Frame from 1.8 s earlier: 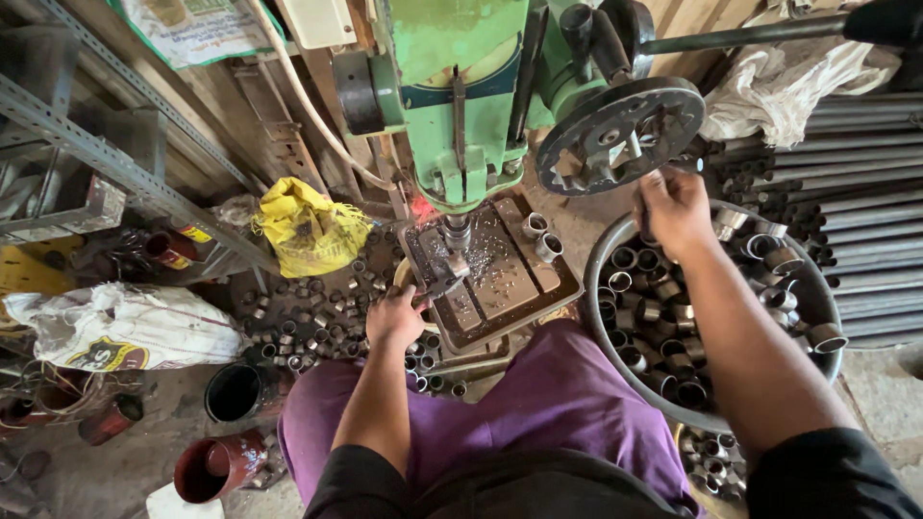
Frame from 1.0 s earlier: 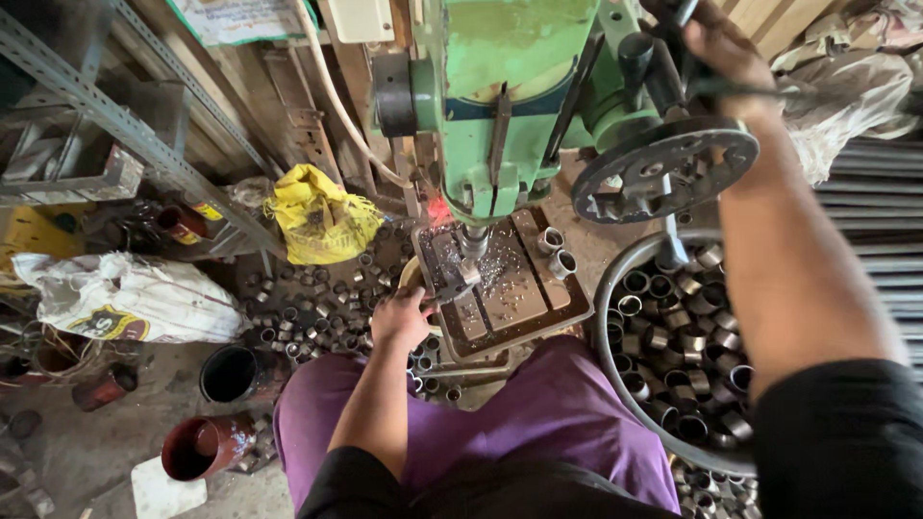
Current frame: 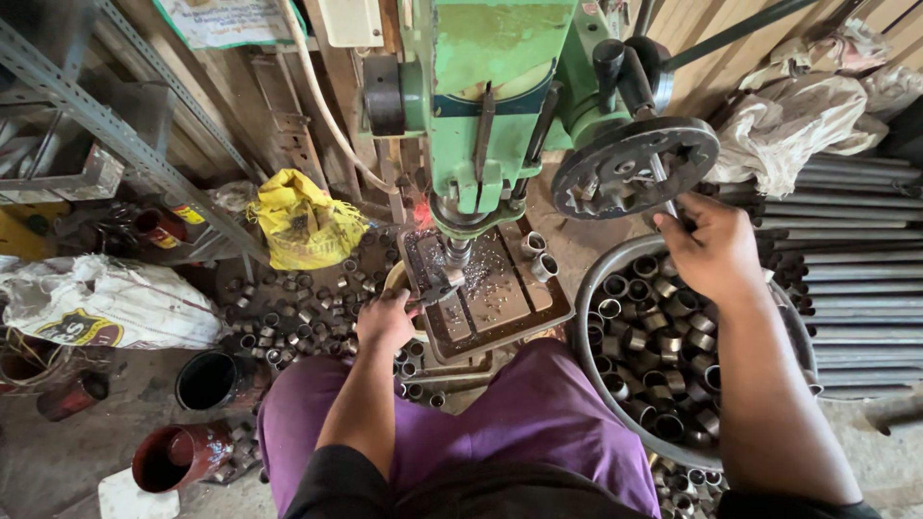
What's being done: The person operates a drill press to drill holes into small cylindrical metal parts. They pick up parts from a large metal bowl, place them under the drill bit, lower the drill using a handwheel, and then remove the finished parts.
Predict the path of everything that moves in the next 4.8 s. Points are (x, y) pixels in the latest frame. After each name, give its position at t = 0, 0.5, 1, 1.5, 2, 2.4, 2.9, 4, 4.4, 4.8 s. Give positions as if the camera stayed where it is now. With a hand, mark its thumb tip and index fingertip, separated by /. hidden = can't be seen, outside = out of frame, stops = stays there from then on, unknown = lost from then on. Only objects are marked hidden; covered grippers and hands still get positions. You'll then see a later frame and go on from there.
black drill press handwheel with feed levers: (639, 167) (638, 164) (632, 165) (638, 161) (638, 161) (638, 161) (638, 161) (634, 164) (659, 176) (655, 171)
metal pliers: (430, 297) (429, 295) (420, 292) (386, 300) (318, 333) (378, 328) (478, 334) (432, 296) stops
short steel sleeve: (454, 275) (454, 273) (445, 270) (412, 278) hidden hidden hidden hidden hidden hidden
short steel sleeve: hidden hidden hidden hidden (745, 365) (728, 370) (561, 322) (453, 277) stops
left hand: (418, 309)/(407, 299) (418, 309)/(407, 302) (406, 313)/(396, 300) (375, 315)/(370, 314) (334, 340)/(305, 333) (376, 339)/(369, 329) (466, 347)/(467, 331) (423, 308)/(415, 298) stops
right hand: (661, 219)/(663, 194) (665, 229)/(685, 198) (726, 281)/(883, 255) (731, 369)/(747, 363) (734, 358)/(752, 350) (715, 358)/(735, 348) (574, 314)/(566, 307) (870, 198)/(781, 189) (693, 253)/(689, 224) (681, 243)/(675, 228)

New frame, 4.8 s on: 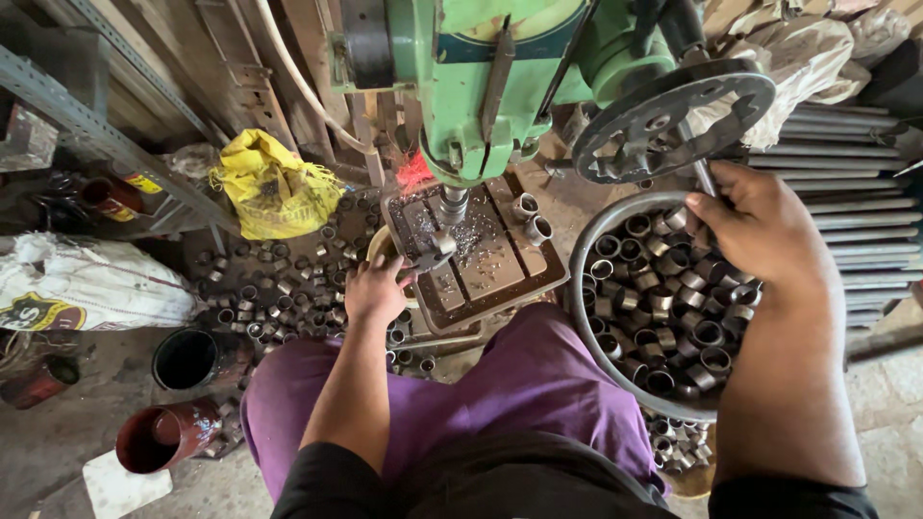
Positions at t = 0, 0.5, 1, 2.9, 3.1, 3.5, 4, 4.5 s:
black drill press handwheel with feed levers: (674, 121) (663, 122) (653, 119) (669, 131) (667, 131) (668, 125) (658, 130) (660, 129)
right hand: (688, 200)/(681, 185) (656, 190)/(656, 188) (651, 186)/(652, 177) (681, 60)/(662, 58) outside (750, 44)/(754, 10) (672, 186)/(668, 178) (666, 187)/(665, 173)

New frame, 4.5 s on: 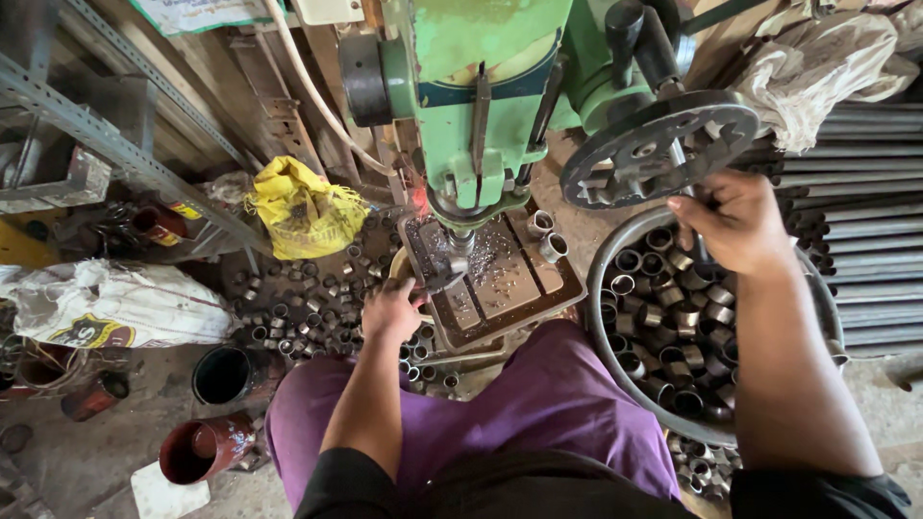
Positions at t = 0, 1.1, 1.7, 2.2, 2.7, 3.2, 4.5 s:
metal pliers: (436, 284) (413, 292) (328, 324) (467, 315) (490, 324) (464, 303) (438, 284)
short steel sleeve: (457, 265) (433, 270) hidden hidden hidden hidden hidden
short steel sleeve: hidden hidden hidden (578, 297) (528, 297) (495, 279) (459, 263)
left hand: (424, 298)/(413, 280) (394, 313)/(390, 301) (334, 339)/(312, 325) (445, 335)/(455, 323) (465, 339)/(468, 328) (453, 315)/(439, 298) (426, 298)/(414, 291)
right hand: (675, 204)/(673, 191) (715, 277)/(729, 259) (682, 309)/(690, 297) (589, 301)/(591, 274) (532, 300)/(533, 286) (553, 265)/(552, 261) (716, 212)/(707, 205)

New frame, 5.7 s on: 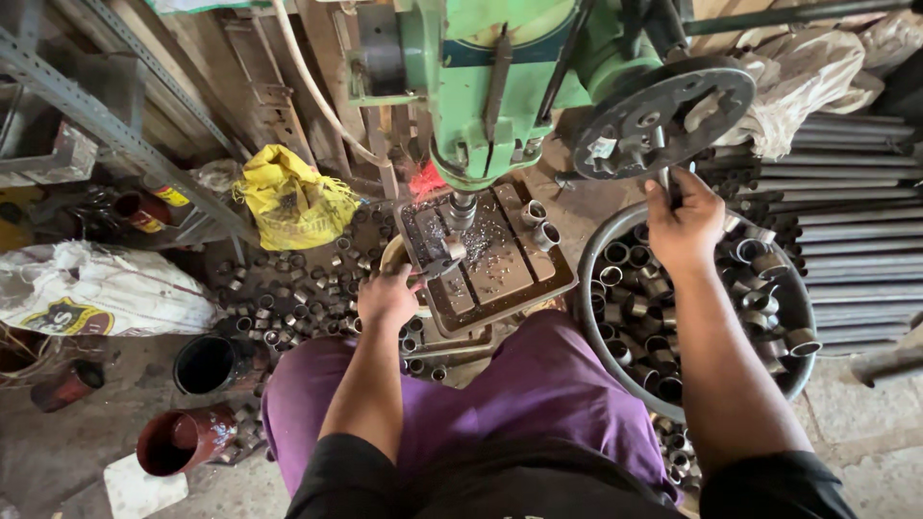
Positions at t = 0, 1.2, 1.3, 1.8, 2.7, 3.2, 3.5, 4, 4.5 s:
black drill press handwheel with feed levers: (660, 120) (677, 122) (681, 118) (678, 128) (668, 128) (660, 128) (659, 123) (678, 134) (671, 125)
metal pliers: (433, 270) (433, 271) (436, 273) (436, 276) (433, 274) (433, 273) (433, 272) (426, 275) (367, 308)
short steel sleeve: (454, 248) (457, 251) (458, 250) (459, 252) (456, 253) (456, 254) (455, 252) (450, 253) (394, 281)
left hand: (421, 283)/(410, 275) (422, 287)/(410, 278) (421, 287)/(411, 278) (423, 290)/(413, 280) (421, 286)/(410, 279) (419, 285)/(408, 275) (420, 286)/(408, 278) (416, 290)/(404, 281) (361, 323)/(352, 313)
right hand: (652, 184)/(656, 178) (645, 185)/(647, 188) (647, 176)/(652, 180) outside (679, 192)/(676, 183) (661, 189)/(659, 176) (689, 201)/(706, 173) (684, 283)/(798, 230) (652, 341)/(646, 327)

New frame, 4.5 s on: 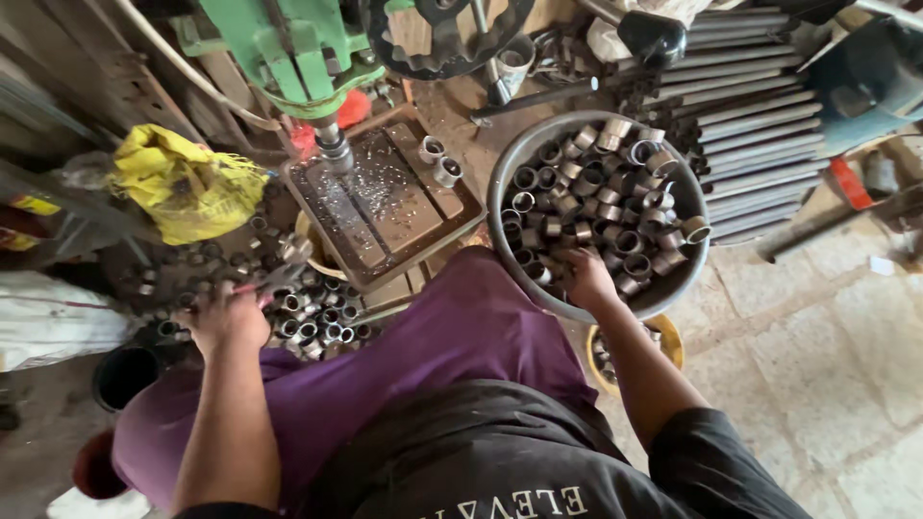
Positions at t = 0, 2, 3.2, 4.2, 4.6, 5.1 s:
black drill press handwheel with feed levers: (444, 14) (444, 14) (476, 22) (479, 23) (481, 25) (493, 29)
metal pliers: (270, 283) (344, 245) (336, 233) stops
left hand: (265, 299)/(255, 290) (332, 257)/(320, 252) (324, 251)/(312, 236) (329, 247)/(313, 236) stops
right hand: (558, 265)/(553, 253) (595, 120)/(539, 126) (562, 123)/(553, 93) (537, 115)/(536, 105) (529, 115)/(529, 102) (528, 115)/(528, 103)

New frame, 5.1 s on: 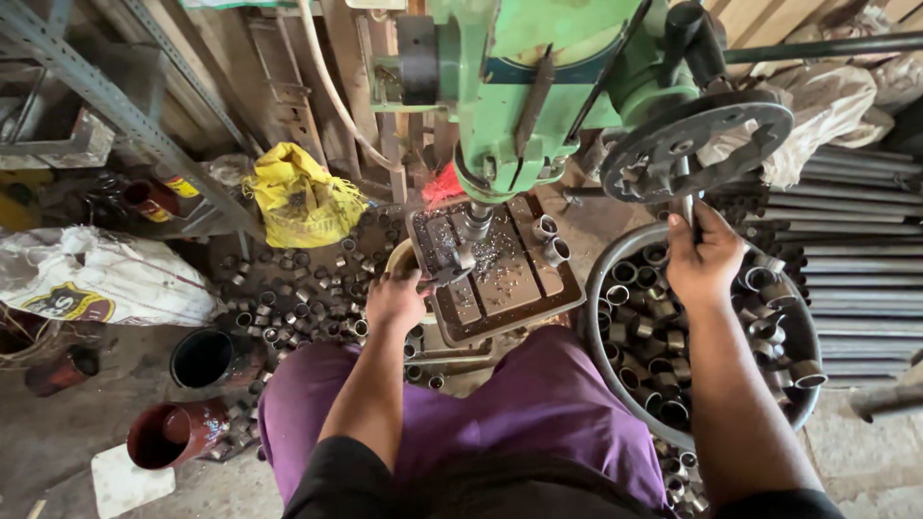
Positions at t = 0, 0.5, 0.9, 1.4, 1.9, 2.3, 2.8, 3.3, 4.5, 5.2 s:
metal pliers: (440, 278) (443, 279) (444, 278) (442, 277) (442, 278) (439, 276) (440, 278) (441, 271) (388, 303) (497, 335)
short steel sleeve: hidden hidden hidden hidden hidden hidden hidden hidden (663, 306) (541, 311)
left hand: (431, 290)/(421, 279) (430, 289)/(422, 282) (431, 291)/(422, 282) (430, 290)/(419, 281) (429, 291)/(419, 283) (429, 290)/(418, 281) (428, 288)/(419, 280) (425, 289)/(417, 279) (378, 340)/(385, 325) (475, 365)/(488, 357)
right hand: (675, 215)/(677, 203) (682, 192)/(656, 204) (765, 13)/outside (814, 113)/(740, 100) (732, 207)/(735, 203) (699, 201)/(700, 191) (663, 199)/(664, 188) (764, 261)/outside (646, 310)/(659, 285) (560, 325)/(555, 297)

